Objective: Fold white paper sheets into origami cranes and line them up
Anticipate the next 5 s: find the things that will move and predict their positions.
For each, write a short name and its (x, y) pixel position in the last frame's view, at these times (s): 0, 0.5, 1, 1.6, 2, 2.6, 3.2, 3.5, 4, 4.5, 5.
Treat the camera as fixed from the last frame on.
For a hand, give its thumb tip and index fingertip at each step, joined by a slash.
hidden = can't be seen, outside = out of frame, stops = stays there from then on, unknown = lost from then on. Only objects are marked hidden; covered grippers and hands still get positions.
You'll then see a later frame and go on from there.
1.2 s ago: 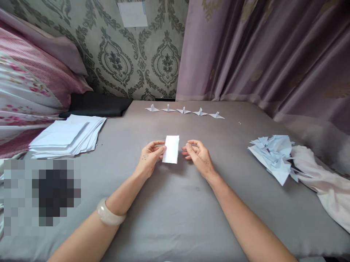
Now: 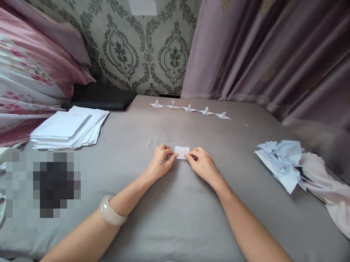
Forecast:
left hand: (177, 154)/(176, 158) (177, 154)/(174, 157) (176, 155)/(179, 153) (172, 160)/(178, 158) (176, 163)/(178, 161) (178, 158)/(178, 158) (173, 156)/(172, 158) (172, 154)/(172, 156) stops
right hand: (186, 155)/(186, 159) (186, 153)/(189, 159) (186, 153)/(188, 155) (184, 156)/(180, 153) (186, 157)/(182, 154) (190, 160)/(181, 152) (184, 157)/(182, 158) stops

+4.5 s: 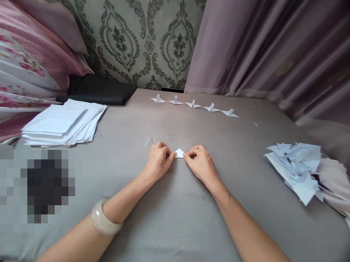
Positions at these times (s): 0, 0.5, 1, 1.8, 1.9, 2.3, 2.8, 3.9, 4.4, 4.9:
left hand: (175, 153)/(171, 157) (175, 153)/(171, 157) (175, 154)/(170, 156) (170, 153)/(170, 155) (170, 154)/(170, 156) (170, 154)/(170, 156) (168, 161)/(175, 161) (166, 165)/(171, 165) (167, 165)/(174, 160) (175, 159)/(174, 151)
right hand: (185, 154)/(186, 159) (185, 154)/(187, 159) (185, 154)/(189, 158) (186, 164)/(178, 161) (186, 167)/(177, 160) (185, 170)/(175, 157) (183, 168)/(175, 159) (192, 167)/(183, 163) (195, 168)/(184, 160) (195, 155)/(188, 148)

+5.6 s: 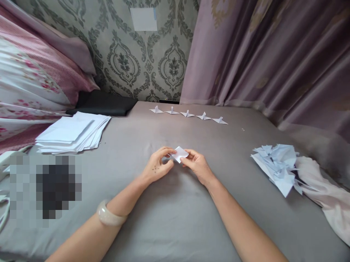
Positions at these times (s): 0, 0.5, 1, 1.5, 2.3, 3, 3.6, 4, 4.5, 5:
white origami paper: (180, 154) (175, 155) (176, 156) (175, 155) (178, 154) (167, 156) (173, 157) (171, 156) (170, 156) (170, 154)
left hand: (174, 159)/(178, 154) (174, 155)/(173, 151) (173, 157)/(174, 148) (172, 153)/(174, 148) (175, 158)/(176, 151) (169, 149)/(166, 148) (172, 151)/(169, 151) (169, 148)/(168, 150) (161, 151)/(159, 144) (175, 169)/(174, 166)
right hand: (179, 158)/(180, 152) (179, 157)/(176, 153) (182, 155)/(178, 156) (181, 155)/(179, 157) (179, 155)/(180, 158) (177, 165)/(172, 161) (183, 153)/(183, 159) (182, 156)/(183, 151) (183, 158)/(178, 158) (187, 164)/(178, 162)

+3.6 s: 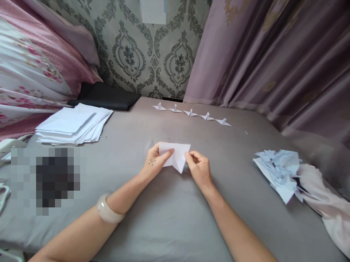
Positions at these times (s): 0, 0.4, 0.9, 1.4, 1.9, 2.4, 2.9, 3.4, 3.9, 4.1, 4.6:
left hand: (175, 150)/(171, 149) (171, 147)/(170, 148) (162, 149)/(161, 141) (176, 168)/(175, 165) (174, 159)/(173, 162) (175, 158)/(173, 160) (176, 158)/(173, 158) (171, 157)/(168, 162) (166, 156)/(171, 156) (171, 154)/(171, 144) (174, 162)/(178, 163)
right hand: (186, 153)/(184, 158) (184, 155)/(185, 150) (185, 158)/(179, 157) (188, 164)/(180, 161) (186, 159)/(183, 162) (186, 159)/(184, 160) (185, 161)/(177, 162) (186, 165)/(178, 165) stops

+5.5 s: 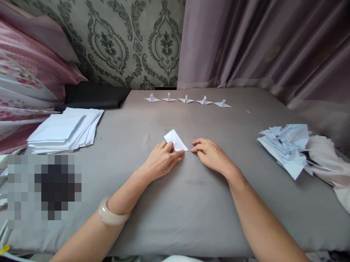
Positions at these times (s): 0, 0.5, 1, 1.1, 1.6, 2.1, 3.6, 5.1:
white origami paper: (175, 141) (175, 141) (172, 134) (171, 137) (173, 144) (172, 142) (176, 142) (175, 147)
left hand: (179, 159)/(185, 152) (177, 152)/(178, 154) (170, 146)/(169, 132) (167, 147)/(173, 142) (177, 153)/(174, 156) (173, 153)/(173, 145) (176, 157)/(181, 154) (168, 157)/(170, 160)
right hand: (201, 151)/(190, 153) (192, 146)/(189, 148) (186, 145)/(184, 146) (187, 145)/(182, 146) (185, 151)/(185, 153) (184, 151)/(180, 153) (198, 155)/(187, 154) (187, 155)/(185, 161)

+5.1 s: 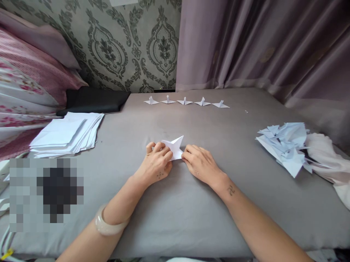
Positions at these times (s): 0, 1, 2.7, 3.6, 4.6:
left hand: (168, 159)/(170, 161) (167, 157)/(169, 154) (172, 159)/(187, 154) (171, 155)/(174, 158) (165, 156)/(174, 153)
right hand: (186, 156)/(185, 161) (186, 156)/(180, 158) (198, 154)/(191, 157) (188, 152)/(185, 156) (187, 158)/(182, 161)

